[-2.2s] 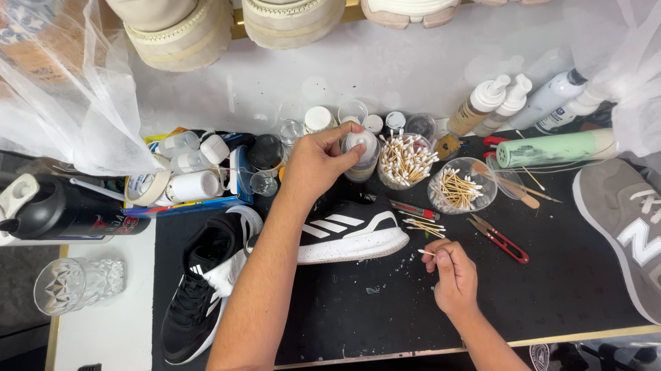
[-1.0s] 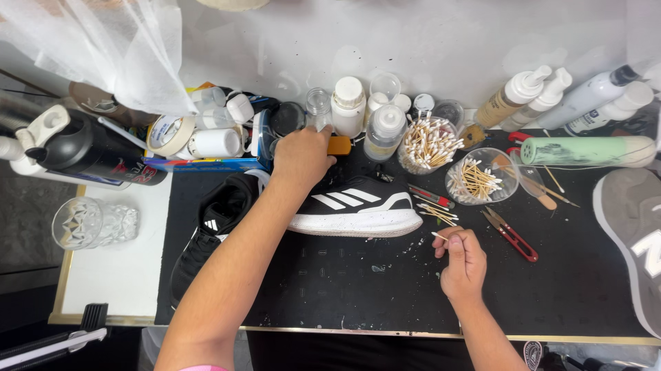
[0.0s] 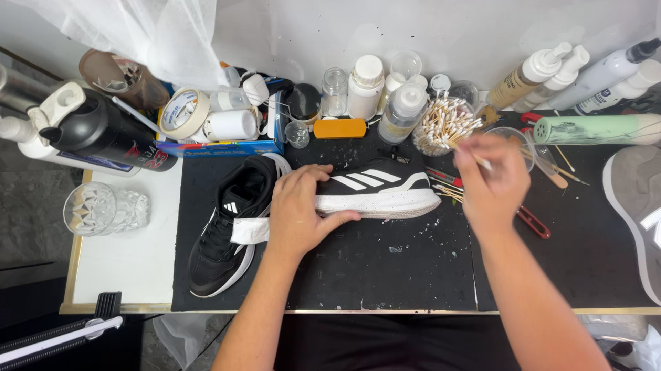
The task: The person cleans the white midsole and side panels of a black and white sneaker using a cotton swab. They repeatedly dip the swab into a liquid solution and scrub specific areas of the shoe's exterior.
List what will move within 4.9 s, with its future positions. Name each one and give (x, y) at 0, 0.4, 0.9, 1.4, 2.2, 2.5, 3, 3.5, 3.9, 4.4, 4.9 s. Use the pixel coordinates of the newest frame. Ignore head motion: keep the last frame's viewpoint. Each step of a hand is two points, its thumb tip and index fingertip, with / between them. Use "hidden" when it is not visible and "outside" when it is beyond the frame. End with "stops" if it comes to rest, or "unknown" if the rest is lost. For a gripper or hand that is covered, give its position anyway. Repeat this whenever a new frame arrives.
black sneaker with white stripes and sole: (362, 188) (360, 191) (362, 198) (363, 200) (356, 201) stops
wooden cotton swab: (475, 157) (440, 95) (439, 96) (444, 127) (374, 209) (378, 212) (377, 213) (375, 218) (374, 217) (374, 216) (377, 210)
left hand: (352, 211)/(320, 185) (342, 222)/(310, 196) (333, 221)/(302, 216) (332, 224)/(303, 222) (349, 233)/(323, 192) stops
right hand: (463, 155)/(475, 157) (428, 94)/(442, 95) (429, 95)/(445, 94) (425, 129)/(440, 132) (367, 217)/(374, 212) (371, 218)/(378, 213) (369, 218)/(377, 216) (367, 220)/(376, 219) (365, 220)/(375, 220) (365, 216)/(374, 218) (368, 215)/(378, 215)

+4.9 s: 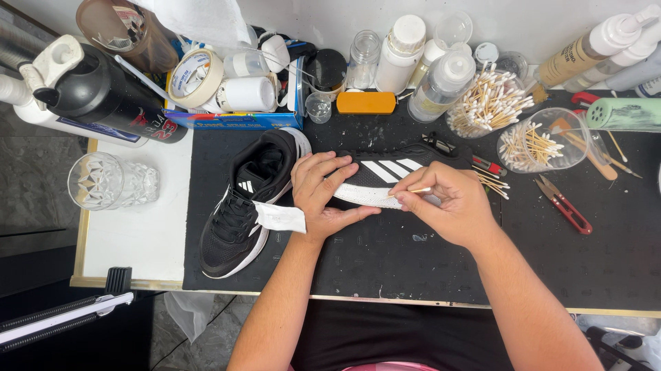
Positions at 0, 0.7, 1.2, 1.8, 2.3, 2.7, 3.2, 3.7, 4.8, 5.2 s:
wooden cotton swab: (413, 192) (411, 195) (407, 200) (408, 203) (411, 197) (419, 197) (411, 204) (423, 192) (427, 201) (457, 206)
right hand: (402, 197)/(414, 198) (399, 199)/(414, 200) (398, 201)/(410, 203) (399, 206)/(412, 207) (401, 200)/(416, 200) (407, 198)/(425, 198) (402, 204)/(417, 205) (411, 196)/(426, 196) (416, 201)/(429, 201) (440, 206)/(451, 209)

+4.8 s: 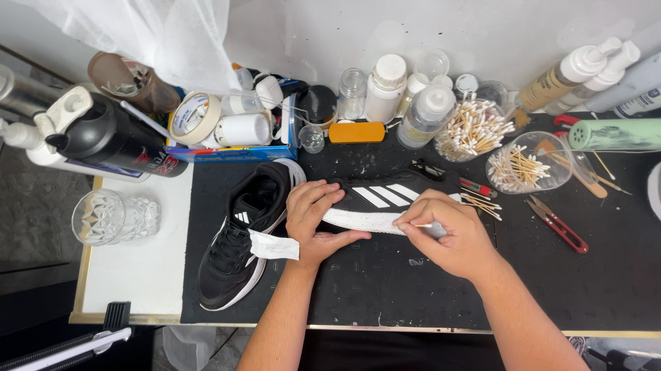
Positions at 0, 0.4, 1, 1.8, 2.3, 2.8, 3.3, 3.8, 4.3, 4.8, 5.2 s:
black sneaker with white stripes and sole: (379, 202) (383, 200) (387, 198) (387, 201) (386, 200) (389, 202) (394, 219) (400, 221) (401, 218) stops
wooden cotton swab: (416, 226) (446, 229) (469, 225) (445, 230) (467, 223) (487, 229) (491, 231) (497, 239) (497, 241) (493, 232) (489, 222)
left hand: (371, 235)/(341, 194) (373, 232)/(341, 195) (373, 232)/(341, 193) (374, 232)/(343, 196) (373, 232)/(341, 195) (373, 231)/(341, 200) (385, 251)/(365, 200) (409, 259)/(406, 177) stops
right hand: (407, 227)/(418, 226) (430, 230)/(441, 232) (453, 224)/(466, 228) (432, 236)/(433, 230) (449, 225)/(459, 229) (484, 233)/(495, 234) (493, 230)/(498, 226) (495, 239)/(504, 238) (483, 239)/(497, 243) (480, 232)/(491, 233) (478, 224)/(487, 222)

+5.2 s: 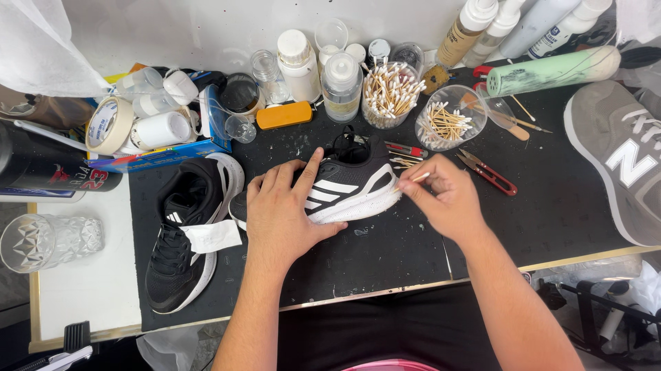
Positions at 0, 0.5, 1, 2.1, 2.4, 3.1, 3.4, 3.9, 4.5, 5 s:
black sneaker with white stripes and sole: (322, 191) (321, 190) (322, 190) (319, 194) (322, 194) (317, 193) (317, 193) (317, 192) (311, 184) (310, 183)
wooden cotton swab: (412, 181) (410, 179) (407, 181) (415, 193) (416, 194) (413, 196) (413, 197) (421, 203) (414, 153) (355, 63)
left hand: (342, 231)/(318, 150) (342, 230)/(317, 149) (342, 229)/(317, 148) (356, 242)/(359, 214) (336, 339)/(375, 306) (245, 286)/(232, 258) (284, 218)/(278, 202) (336, 223)/(318, 167) (331, 200)/(312, 157) (331, 200)/(310, 157)
right hand: (403, 185)/(410, 182) (400, 184)/(406, 181) (395, 186)/(405, 183) (382, 208)/(408, 196) (384, 208)/(409, 196) (379, 209)/(406, 196) (380, 211)/(407, 196) (390, 205)/(414, 195) (421, 156)/(408, 144) (358, 69)/(358, 61)

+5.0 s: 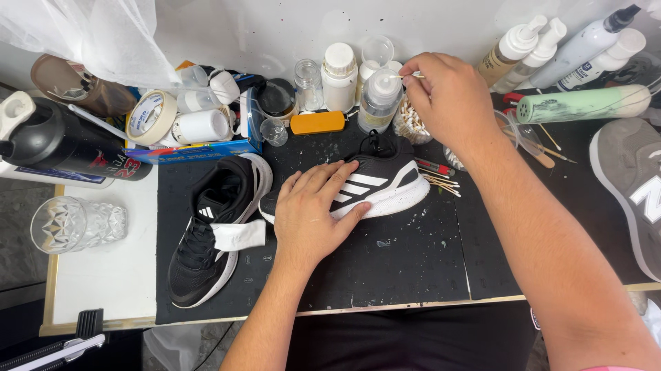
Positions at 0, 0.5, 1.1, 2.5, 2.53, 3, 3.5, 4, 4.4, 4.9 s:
wooden cotton swab: (406, 75) (423, 93) (393, 205) (381, 214) (383, 214) (386, 228) (413, 224) (446, 187) (411, 88) (432, 187)
left hand: (368, 205)/(352, 161) (366, 200)/(353, 159) (366, 197)/(354, 160) (355, 184)/(355, 162) (354, 185)/(355, 162) unknown
right hand: (408, 81)/(409, 74) (417, 97)/(416, 92) (394, 212)/(397, 203) (381, 220)/(382, 214) (386, 218)/(387, 212) (382, 228)/(385, 222) (407, 218)/(410, 215) (442, 181)/(442, 180) (407, 87)/(414, 90) (428, 185)/(430, 182)

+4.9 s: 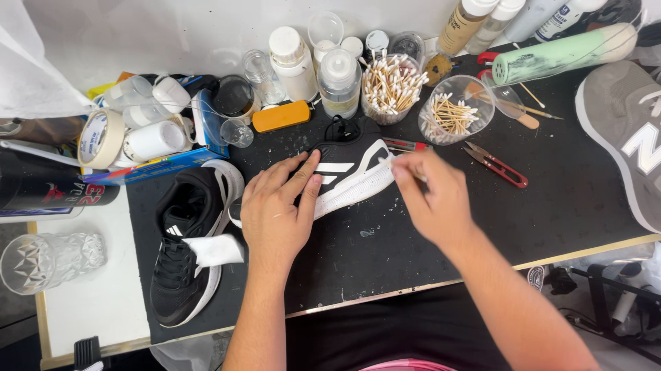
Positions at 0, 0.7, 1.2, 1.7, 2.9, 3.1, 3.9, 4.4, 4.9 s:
black sneaker with white stripes and sole: (320, 175) (324, 175) (324, 177) (322, 176) (326, 188) (325, 192) (335, 212) (333, 198) (328, 197)
wooden cotton swab: (401, 169) (401, 201) (398, 205) (402, 198) (433, 171) (438, 176) stops
left hand: (320, 175)/(317, 152) (320, 175)/(317, 152) (321, 174)/(318, 152) (319, 175)/(317, 153) (341, 230)/(311, 151) (330, 221)/(298, 165) (351, 239)/(304, 189) (345, 237)/(295, 182) (396, 262)/(394, 231)
right hand: (397, 168)/(399, 164) (394, 195)/(398, 192) (391, 196)/(394, 195) (396, 191)/(396, 190) (430, 173)/(406, 167) (429, 181)/(418, 195) (416, 194)/(429, 198) (404, 200)/(426, 193) (400, 197)/(423, 191)

